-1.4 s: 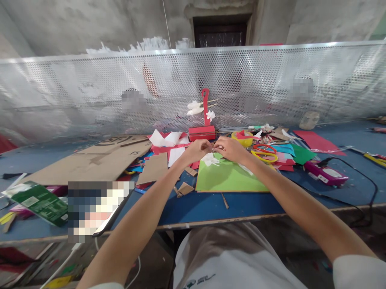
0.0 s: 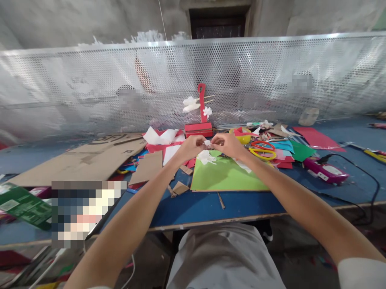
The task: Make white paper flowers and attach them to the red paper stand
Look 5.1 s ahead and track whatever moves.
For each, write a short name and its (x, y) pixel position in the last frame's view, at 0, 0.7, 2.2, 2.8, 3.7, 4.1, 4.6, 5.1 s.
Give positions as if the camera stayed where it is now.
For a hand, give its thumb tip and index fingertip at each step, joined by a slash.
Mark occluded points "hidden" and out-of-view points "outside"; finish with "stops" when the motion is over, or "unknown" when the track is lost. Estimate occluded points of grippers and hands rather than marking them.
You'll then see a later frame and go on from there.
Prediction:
left hand: (207, 146)/(207, 147) (211, 143)/(208, 144) (205, 152)/(206, 153) (209, 145)/(206, 146) (210, 148)/(208, 145) (203, 155)/(206, 154) (200, 145)/(201, 144) (207, 144)/(208, 145)

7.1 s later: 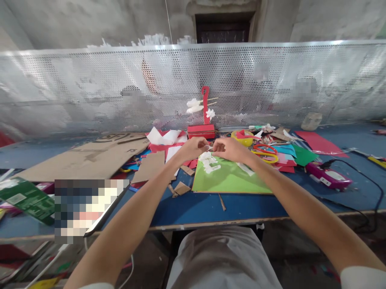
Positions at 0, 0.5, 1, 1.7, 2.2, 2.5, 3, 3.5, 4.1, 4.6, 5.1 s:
white paper flower: (209, 169) (209, 169) (209, 169) (209, 169) (209, 169) (209, 169) (208, 169) (208, 159) (210, 150) (210, 145) (212, 143)
right hand: (214, 154)/(214, 152) (213, 149)/(214, 148) (214, 148)/(215, 150) (215, 145)/(215, 146) (214, 159)/(215, 157) (215, 169)/(213, 168) (218, 169)/(217, 171) (214, 157)/(211, 158) (216, 145)/(215, 146) (216, 144)/(215, 144) (218, 142)/(218, 141)

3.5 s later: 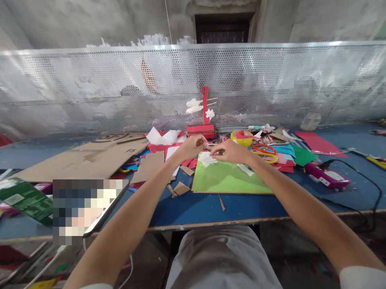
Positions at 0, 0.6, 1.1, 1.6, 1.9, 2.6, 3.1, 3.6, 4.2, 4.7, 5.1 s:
white paper flower: (207, 159) (209, 150) (210, 145) (211, 143) (213, 142) (212, 141) (209, 142) (212, 142) (211, 146) (210, 151) (210, 152)
left hand: (207, 145)/(206, 145) (209, 145)/(210, 146) (206, 146)/(210, 143) (206, 149)/(207, 146) (204, 156)/(205, 155) (207, 148)/(207, 150) (212, 147)/(211, 145) (209, 148)/(208, 146) (201, 156)/(204, 155) (204, 143)/(205, 143) (209, 146)/(211, 146)
right hand: (214, 157)/(211, 158) (215, 145)/(214, 146) (215, 143)/(215, 144) (217, 141)/(217, 141) (219, 141)/(219, 142) (218, 140)/(217, 140) (215, 143)/(214, 142) (217, 142)/(217, 141) (216, 146)/(217, 144) (214, 149)/(214, 146) (215, 150)/(213, 144)

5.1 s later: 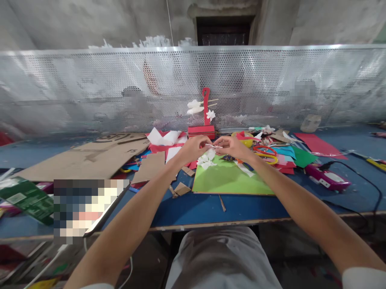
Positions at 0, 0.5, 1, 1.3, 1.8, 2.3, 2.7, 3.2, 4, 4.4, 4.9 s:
white paper flower: (210, 153) (211, 151) (213, 147) (213, 149) (213, 147) (213, 148) (213, 147) (210, 150) (210, 150) (212, 146) (213, 145)
white paper petal: hidden hidden hidden hidden (204, 151) (204, 148) (201, 145) (208, 141) (210, 145) hidden hidden
left hand: (210, 146)/(211, 147) (210, 149)/(214, 148) (199, 158)/(205, 155) (194, 160)/(206, 155) (199, 152)/(204, 151) (204, 147)/(205, 149) (201, 146)/(202, 141) (207, 139)/(206, 138) (210, 149)/(212, 147) (209, 142)/(209, 149) (213, 160)/(215, 159)
right hand: (215, 150)/(214, 145) (215, 148)/(215, 147) (218, 145)/(218, 144) (218, 146)/(218, 145) (218, 144)/(218, 143) (218, 145)/(218, 144) (218, 145)/(218, 144) (216, 148)/(215, 142) (216, 148)/(214, 145) (218, 145)/(217, 143) (219, 143)/(218, 142)

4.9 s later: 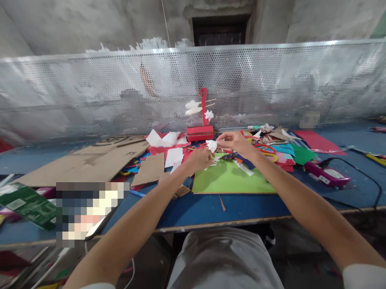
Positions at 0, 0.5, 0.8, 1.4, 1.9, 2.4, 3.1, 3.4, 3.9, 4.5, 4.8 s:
white paper flower: (212, 145) (212, 145) (212, 141) (213, 138) (209, 141) (209, 142) (210, 141) (218, 140) (211, 143) (213, 140) (214, 141)
white paper petal: hidden (205, 151) (204, 139) (204, 141) hidden hidden hidden hidden hidden hidden hidden
left hand: (213, 161)/(214, 159) (206, 152)/(210, 150) (208, 146)/(207, 146) (210, 147)/(208, 144) (215, 150)/(215, 147) (209, 149)/(210, 144) (211, 145)/(209, 140) (210, 141)/(211, 134) (220, 150)/(220, 137) (212, 153)/(212, 140) (206, 164)/(208, 160)

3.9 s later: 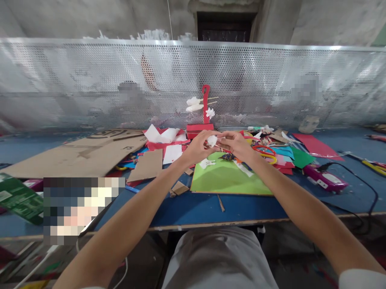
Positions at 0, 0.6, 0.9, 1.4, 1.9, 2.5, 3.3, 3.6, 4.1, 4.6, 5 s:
white paper flower: (212, 141) (214, 139) (215, 140) (212, 145) (210, 151) (210, 151) (210, 148) (210, 144) (209, 142) (214, 139) (215, 139)
white paper petal: hidden hidden (205, 157) (204, 147) (212, 144) (215, 146) hidden hidden hidden hidden hidden
left hand: (221, 149)/(222, 136) (212, 152)/(213, 138) (205, 162)/(207, 158) (203, 147)/(203, 146) (210, 145)/(213, 144) (209, 144)/(216, 145) (207, 143)/(215, 143) (217, 153)/(222, 136) (214, 142)/(216, 141) (204, 155)/(208, 146) (202, 156)/(205, 155)
right hand: (219, 140)/(219, 137) (220, 139)/(221, 136) (221, 139)/(221, 137) (218, 143)/(218, 141) (213, 148)/(213, 143) (215, 145)/(215, 144) (216, 143)/(217, 143) (218, 142)/(218, 141) (217, 142)/(218, 140) (220, 139)/(221, 137) (221, 139)/(221, 138)

